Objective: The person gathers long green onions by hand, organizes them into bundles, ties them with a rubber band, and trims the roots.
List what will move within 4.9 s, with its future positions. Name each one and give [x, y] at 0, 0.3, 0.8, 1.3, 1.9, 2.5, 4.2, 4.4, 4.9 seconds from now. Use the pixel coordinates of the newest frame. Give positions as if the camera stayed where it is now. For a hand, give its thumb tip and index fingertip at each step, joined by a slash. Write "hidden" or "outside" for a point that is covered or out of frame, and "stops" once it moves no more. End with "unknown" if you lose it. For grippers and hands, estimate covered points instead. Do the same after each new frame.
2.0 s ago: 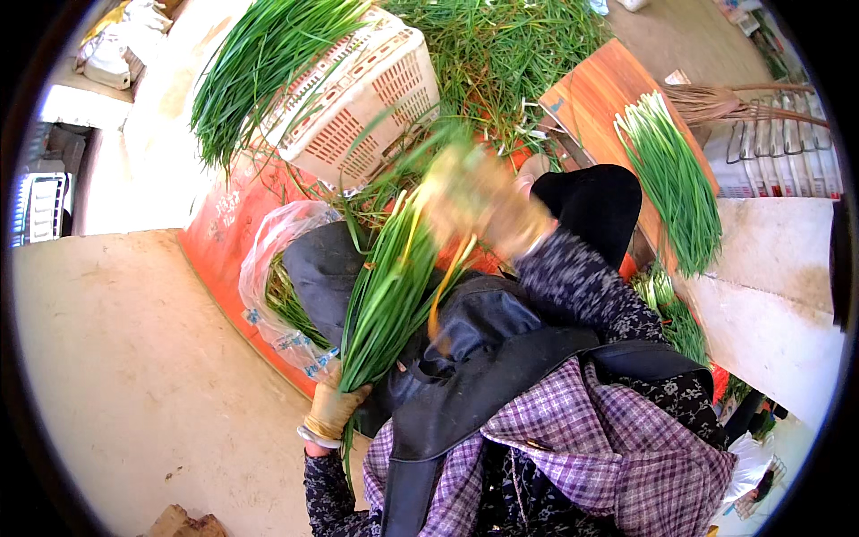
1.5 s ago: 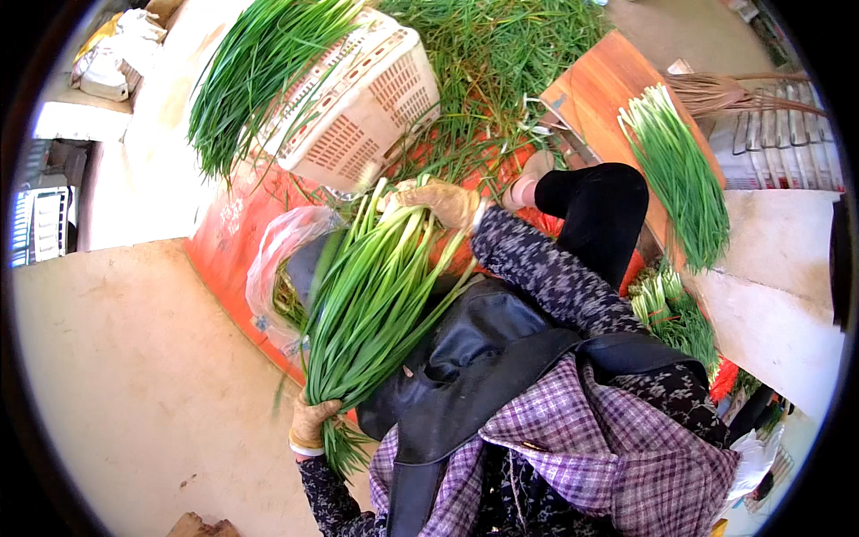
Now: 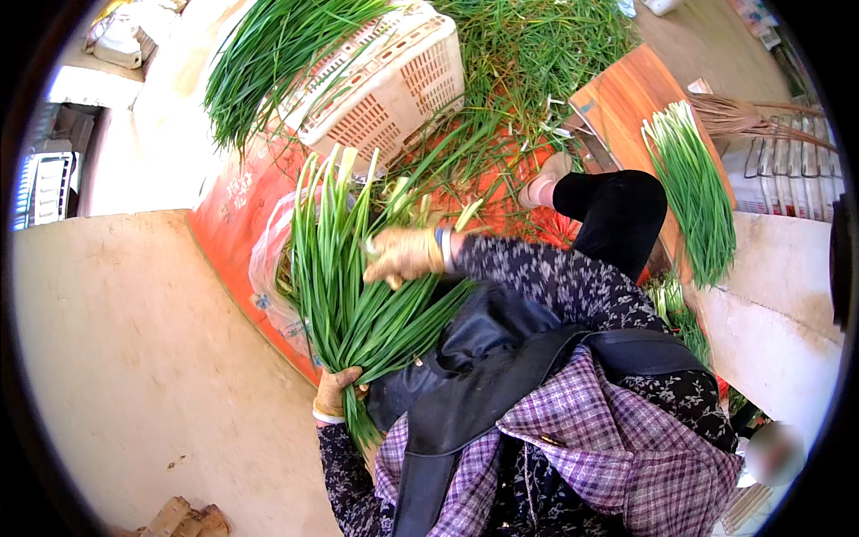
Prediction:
right hand: [369, 276]/[389, 276] [512, 95]/[492, 101] [433, 153]/[432, 166] [422, 348]/[437, 352] [425, 165]/[423, 175] [513, 105]/[506, 109] [426, 175]/[429, 168] [422, 237]/[413, 227] [404, 236]/[404, 230]

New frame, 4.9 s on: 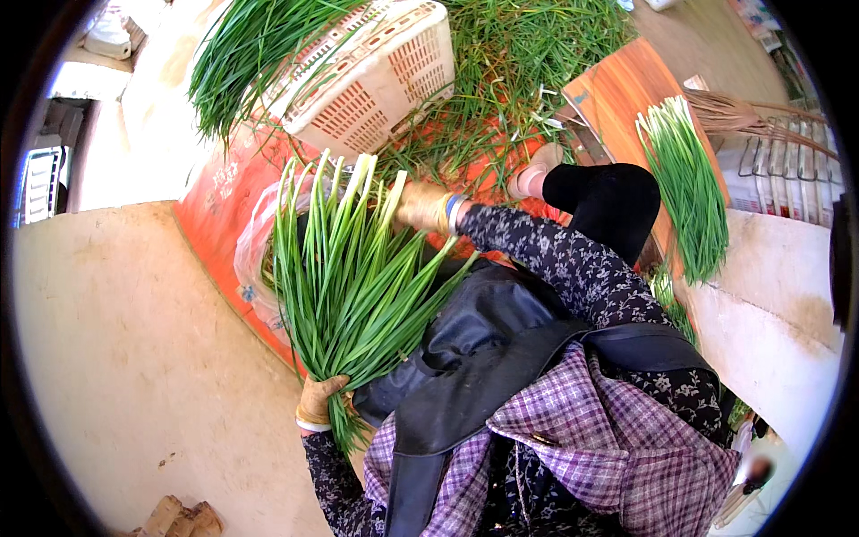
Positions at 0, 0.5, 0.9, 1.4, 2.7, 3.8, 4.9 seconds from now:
bunch of long green onions: [349, 279] [353, 276] [350, 280] [347, 278] [364, 250] [374, 260] [397, 245]
left hand: [344, 378]/[343, 360] [349, 380]/[344, 362] [348, 384]/[342, 361] [349, 387]/[340, 361] [322, 366]/[326, 323] [328, 354]/[343, 320] [339, 350]/[356, 317]
right hand: [392, 225]/[392, 218] [445, 204]/[437, 195] [413, 199]/[417, 197] [397, 214]/[407, 206] [515, 108]/[501, 107] [378, 170]/[399, 167] [416, 47]/[422, 38]

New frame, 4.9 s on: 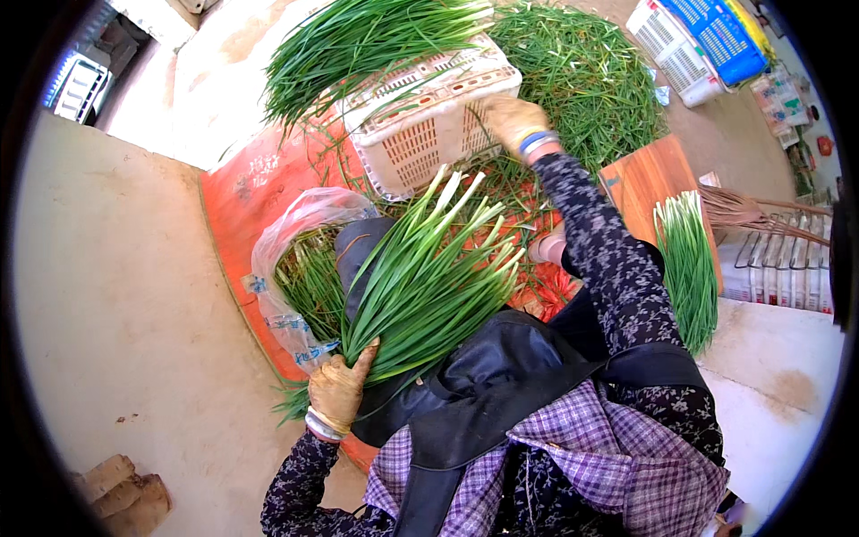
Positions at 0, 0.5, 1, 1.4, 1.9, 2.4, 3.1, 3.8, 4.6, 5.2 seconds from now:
bunch of long green onions: [423, 282] [418, 287] [398, 282] [392, 275] [385, 278] [392, 275] [356, 60] [393, 76] hidden hidden
left hand: [347, 368]/[373, 340] [338, 386]/[360, 345] [337, 381]/[352, 340] [338, 375]/[346, 331] [336, 374]/[345, 331] [331, 364]/[350, 323] [279, 26]/outside [321, 114]/[331, 74] [311, 296]/[293, 295] [332, 285]/[315, 293]
right hand: [477, 113]/[481, 105] [455, 193]/[438, 192] [503, 258]/[501, 256] [501, 255]/[498, 248] [466, 285]/[463, 277] [469, 271]/[466, 268] [483, 267]/[494, 254] [434, 89]/[440, 91] [431, 275]/[434, 281] [367, 253]/[362, 243]

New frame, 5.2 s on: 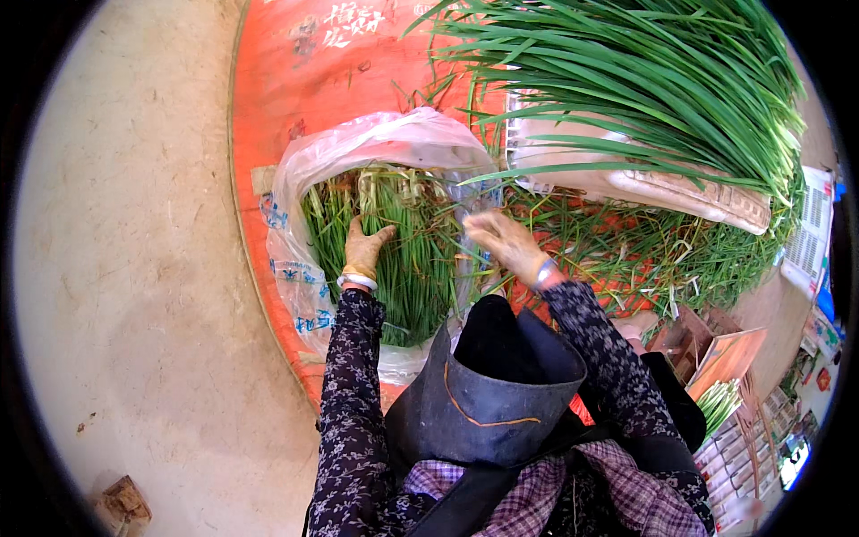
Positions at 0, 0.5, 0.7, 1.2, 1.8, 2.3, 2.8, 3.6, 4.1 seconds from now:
bunch of long green onions: [403, 248] [440, 223] [461, 237] [470, 254] [476, 267] [476, 269] [468, 277] [372, 477] [414, 278]
left hand: [393, 230]/[361, 217] [450, 253]/[417, 218] [477, 264]/[443, 219] [454, 224]/[451, 208] [459, 240]/[458, 230] [454, 227]/[449, 220] [453, 251]/[449, 241] [330, 444]/[451, 380] [395, 334]/[422, 310]
right hand: [476, 241]/[473, 217] [436, 225]/[437, 200] [454, 204]/[450, 194] [470, 206]/[463, 198] [480, 234]/[473, 213] [470, 218]/[469, 202] [465, 239]/[463, 227] [402, 501]/[367, 507] [453, 318]/[477, 280]

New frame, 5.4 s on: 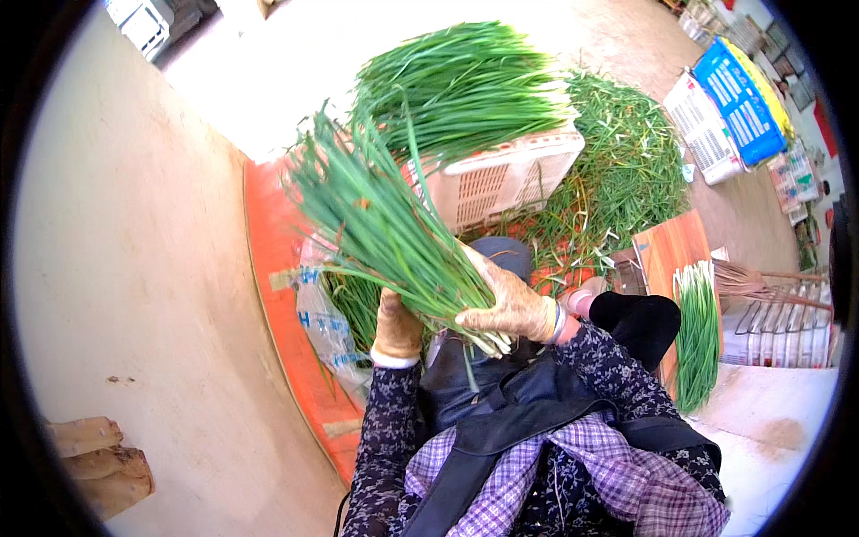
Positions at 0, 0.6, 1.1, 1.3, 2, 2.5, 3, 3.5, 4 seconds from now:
bunch of long green onions: [396, 242] [569, 184] [533, 245] [578, 234] [544, 297] [508, 291] [454, 337] [456, 341] [460, 345]
left hand: [387, 285]/[414, 250] [551, 273]/[552, 245] [537, 279]/[536, 262] [525, 261]/[514, 240] [514, 281]/[549, 294] [481, 374]/[483, 374] [420, 435]/[419, 425] [422, 434]/[422, 414] [419, 436]/[422, 423]
right hand: [464, 325]/[451, 240] [578, 193]/[564, 144] [537, 260]/[544, 235] [563, 232]/[559, 221] [525, 315]/[523, 296] [545, 256]/[513, 256] [571, 230]/[554, 236] [539, 291]/[528, 297] [485, 310]/[493, 299]

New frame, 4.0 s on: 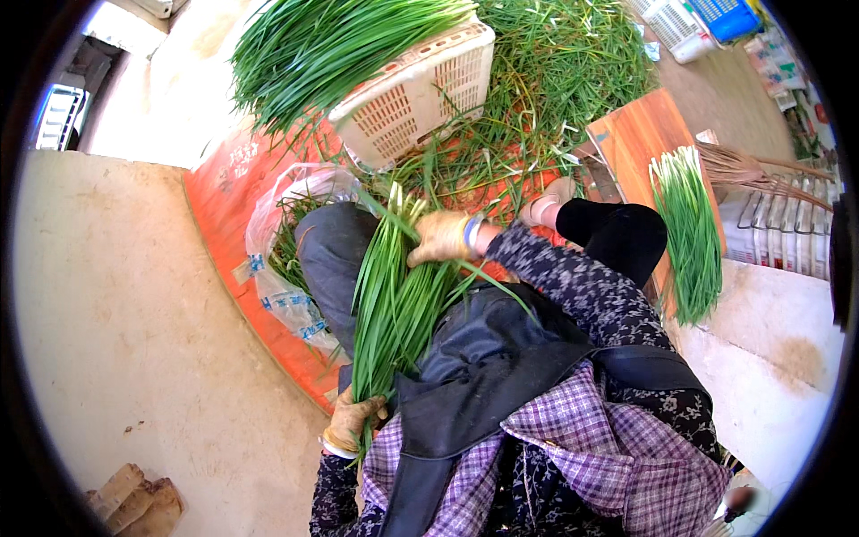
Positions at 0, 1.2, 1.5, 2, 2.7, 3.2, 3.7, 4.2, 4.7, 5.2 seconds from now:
bunch of long green onions: [399, 295] [419, 291] [409, 292] [398, 265] [391, 254] [368, 274] [373, 274] [385, 263] [393, 252] [385, 264]
left hand: [380, 399]/[381, 385] [381, 398]/[382, 383] [376, 399]/[378, 381] [357, 374]/[357, 342] [335, 374]/[346, 332] [334, 382]/[336, 339] [339, 379]/[345, 337] [342, 375]/[355, 332] [351, 366]/[358, 322] [353, 369]/[353, 330]
right hand: [417, 251]/[429, 234] [518, 120]/[512, 129] [446, 201]/[447, 206] [438, 189]/[446, 200] [527, 121]/[525, 107] [433, 172]/[425, 180] [390, 202]/[387, 206] [381, 137]/[376, 142] [438, 209]/[447, 202] [449, 187]/[445, 184]

